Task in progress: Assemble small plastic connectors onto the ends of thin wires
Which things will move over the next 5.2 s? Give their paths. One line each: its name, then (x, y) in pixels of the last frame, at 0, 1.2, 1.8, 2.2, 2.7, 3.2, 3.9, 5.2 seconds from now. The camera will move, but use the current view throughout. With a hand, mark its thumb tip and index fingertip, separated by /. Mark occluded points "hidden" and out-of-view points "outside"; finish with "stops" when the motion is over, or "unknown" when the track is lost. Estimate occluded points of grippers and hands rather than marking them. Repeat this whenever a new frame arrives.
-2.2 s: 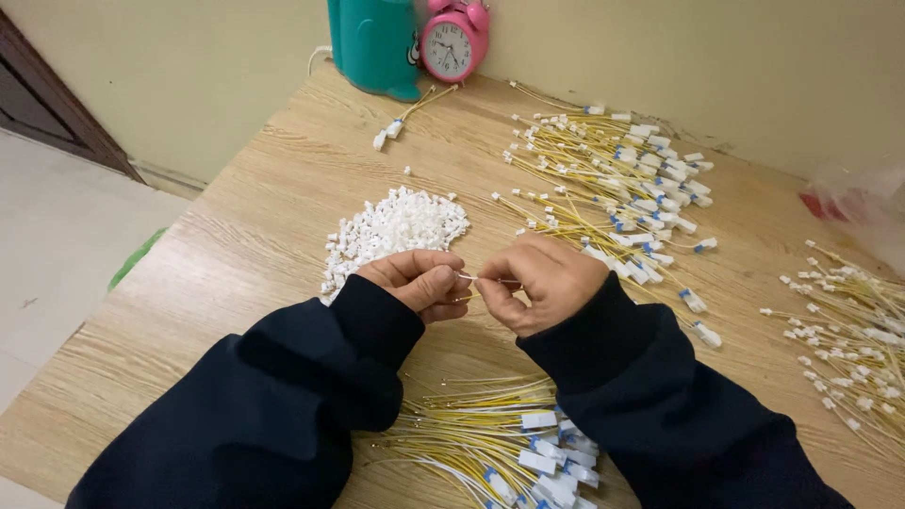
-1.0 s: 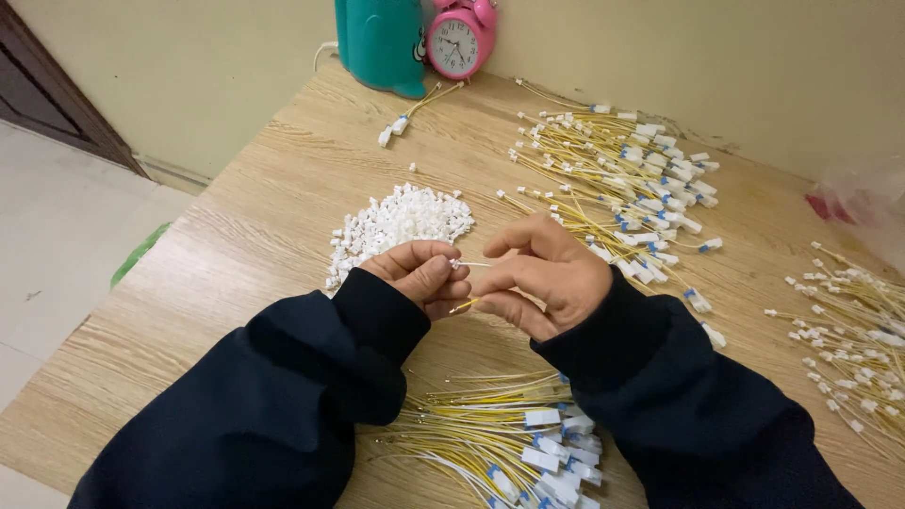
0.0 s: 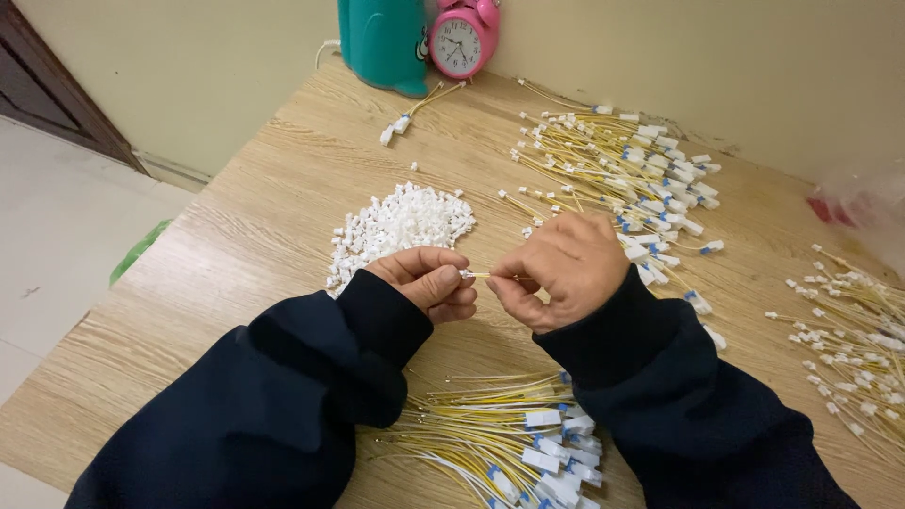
yellow and white wire pair with blue-white plug: (503, 277) (590, 230) hidden hidden hidden hidden hidden hidden
yellow and white wire pair with blue-white plug: hidden hidden (517, 371) (525, 352) (559, 271) (445, 248) (499, 248) (481, 266)
left hand: (454, 271)/(461, 265) (460, 273)/(461, 237) (473, 296)/(480, 273) (475, 296)/(482, 276) (432, 240)/(426, 217) (472, 260)/(469, 254) (429, 229)/(430, 236) (405, 292)/(412, 283)
right hand: (493, 271)/(495, 277) (585, 239)/(590, 220) (562, 369)/(562, 359) (567, 343)/(563, 331) (598, 293)/(598, 279) (483, 269)/(479, 236) (534, 266)/(538, 231) (492, 259)/(493, 259)

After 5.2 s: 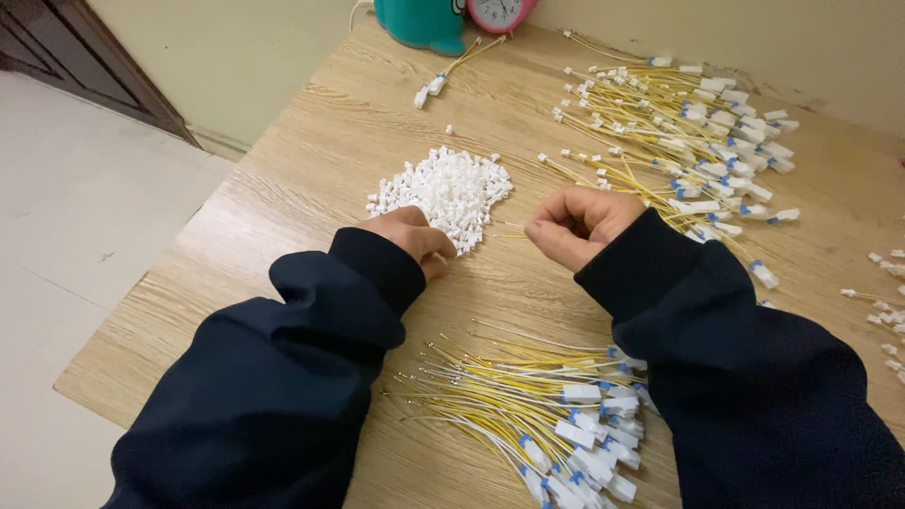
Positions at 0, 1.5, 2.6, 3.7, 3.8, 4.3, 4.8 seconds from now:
yellow and white wire pair with blue-white plug: (520, 236) (518, 250) (510, 245) (542, 239) (542, 240) (539, 245) (504, 244)
small white plastic connector: hidden (483, 215) (484, 230) (490, 233) (490, 234) (493, 238) (483, 229)
left hand: (441, 263)/(448, 254) (476, 208)/(481, 207) (475, 221)/(488, 218) (482, 229)/(491, 220) (481, 229)/(490, 220) (486, 235)/(493, 223) (474, 226)/(479, 216)
right hand: (532, 229)/(533, 229) (528, 246)/(529, 239) (524, 238)/(524, 236) (524, 237)/(524, 235) (520, 240)/(522, 237) (512, 243)/(515, 241) (497, 252)/(496, 243)

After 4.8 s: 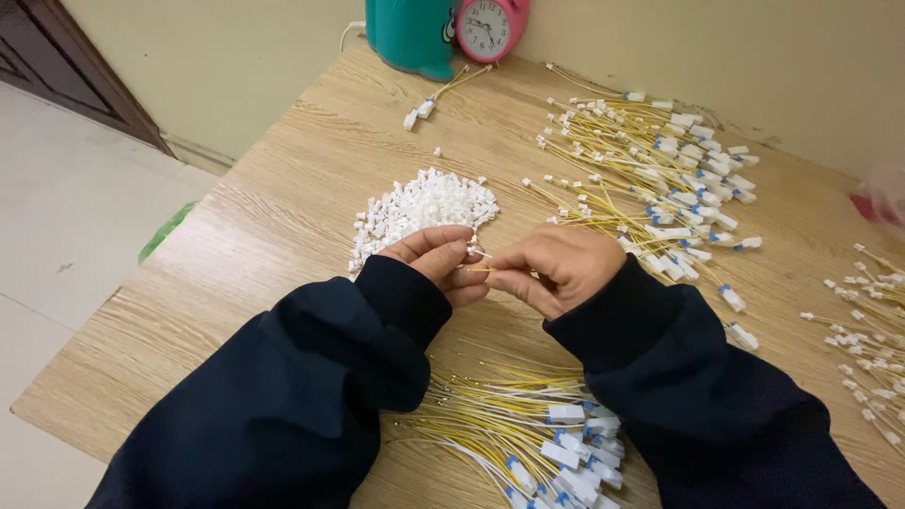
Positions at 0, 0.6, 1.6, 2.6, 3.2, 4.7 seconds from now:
yellow and white wire pair with blue-white plug: (492, 264) (493, 256) (498, 256) (499, 262) (569, 246) (518, 223)
small white plastic connector: (471, 249) (472, 250) (475, 252) (481, 258) (507, 215) (501, 213)
left hand: (463, 246)/(467, 237) (461, 247)/(463, 230) (465, 251)/(467, 230) (472, 257)/(471, 240) (472, 253)/(472, 228) (476, 227)/(474, 235)
right hand: (488, 272)/(486, 263) (490, 260)/(490, 262) (500, 243)/(504, 259) (498, 250)/(500, 263) (595, 257)/(602, 233) (501, 252)/(497, 252)

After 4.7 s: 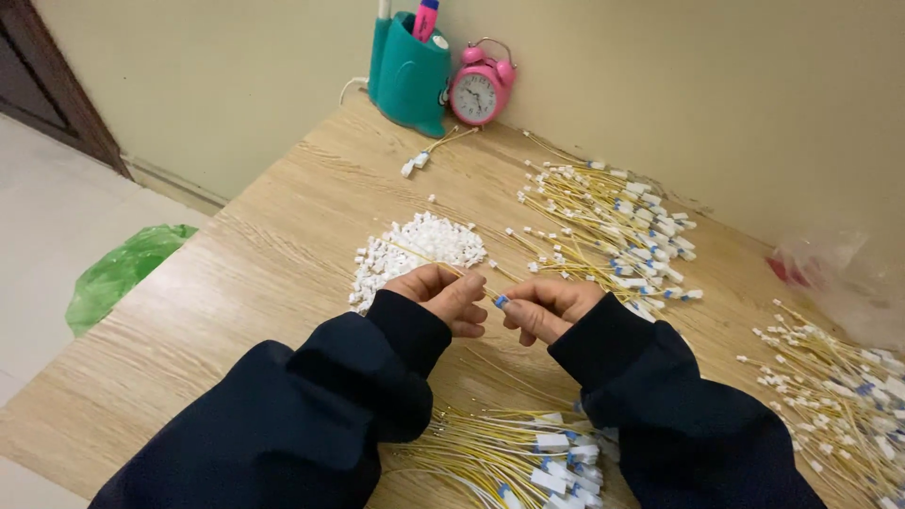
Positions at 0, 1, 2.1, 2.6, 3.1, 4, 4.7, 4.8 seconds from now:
yellow and white wire pair with blue-white plug: (455, 271) (478, 275) (514, 286) (507, 289) (512, 301) (530, 301) stops
left hand: (481, 278)/(475, 285) (473, 280)/(470, 270) (457, 307)/(470, 293) (474, 305)/(476, 301) (490, 298)/(481, 276) stops
right hand: (503, 302)/(497, 302) (480, 275)/(483, 287) (524, 276)/(526, 280) (515, 291)/(517, 288) (519, 291)/(519, 288) (523, 294)/(520, 293) stops

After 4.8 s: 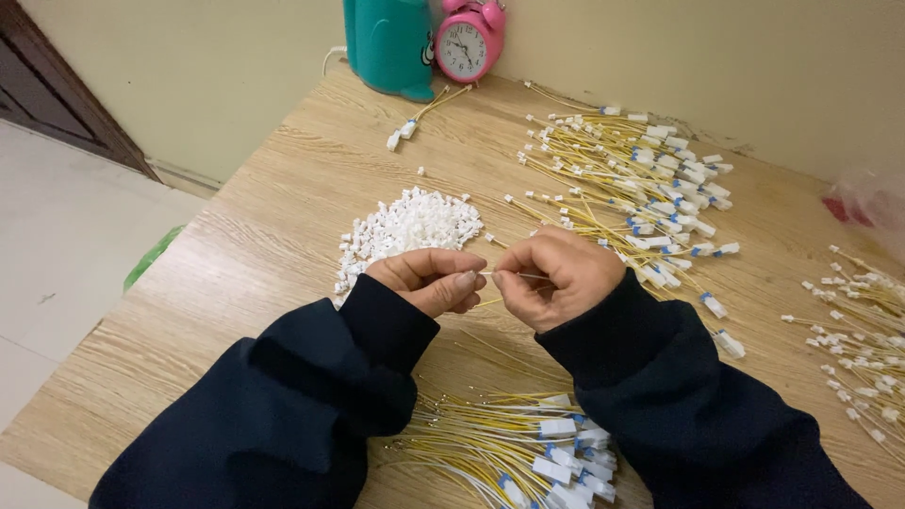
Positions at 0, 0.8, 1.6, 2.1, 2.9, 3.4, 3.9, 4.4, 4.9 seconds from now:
yellow and white wire pair with blue-white plug: (520, 277) (519, 279) (485, 280) (493, 276) (497, 275) stops
small white plastic connector: (477, 274) (471, 270) (453, 256) (465, 271) (467, 271) stops
left hand: (477, 279)/(479, 265) (476, 277)/(478, 268) (448, 261)/(458, 256) (462, 273)/(466, 266) (463, 275)/(469, 267) (465, 277)/(472, 270) stops
right hand: (505, 271)/(504, 269) (500, 272)/(494, 270) (485, 304)/(484, 296) (493, 276)/(488, 270) (500, 275)/(498, 275) (499, 274)/(496, 284) (499, 273)/(497, 280) (500, 271)/(502, 282) (494, 271)/(499, 288)

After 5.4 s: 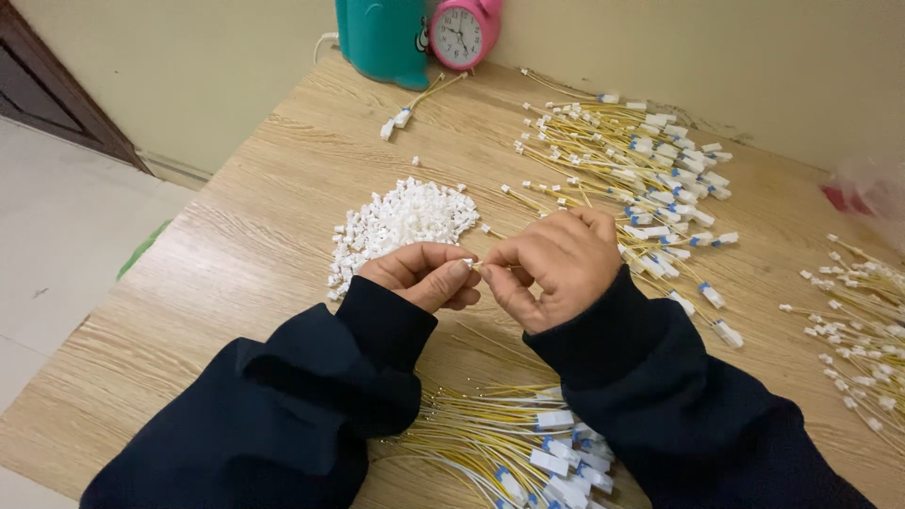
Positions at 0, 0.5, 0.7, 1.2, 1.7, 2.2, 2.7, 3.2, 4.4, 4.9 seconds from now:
yellow and white wire pair with blue-white plug: (495, 266) (493, 269) (545, 269) (551, 282) (551, 282) (551, 282) (551, 282) (551, 282) hidden hidden
small white plastic connector: (468, 262) (472, 260) (495, 258) (512, 274) stops
yellow and white wire pair with blue-white plug: (518, 355) (518, 355) (518, 355) (533, 364) (562, 277) (494, 253) (484, 271) (524, 236) (515, 267) (519, 243)
left hand: (468, 265)/(471, 257) (468, 265)/(469, 255) (474, 271)/(462, 232) (484, 292)/(486, 261) (448, 245)/(435, 213) (434, 219)/(442, 220) (452, 233)/(456, 234) (440, 235)/(426, 196) (414, 290)/(417, 276) (476, 241)/(482, 228)
right hand: (488, 260)/(492, 270) (488, 262)/(487, 266) (526, 259)/(520, 255) (594, 386)/(590, 364) (623, 290)/(627, 281) (573, 262)/(570, 252) (503, 265)/(500, 241) (521, 227)/(523, 240) (510, 272)/(511, 275) (519, 249)/(518, 257)

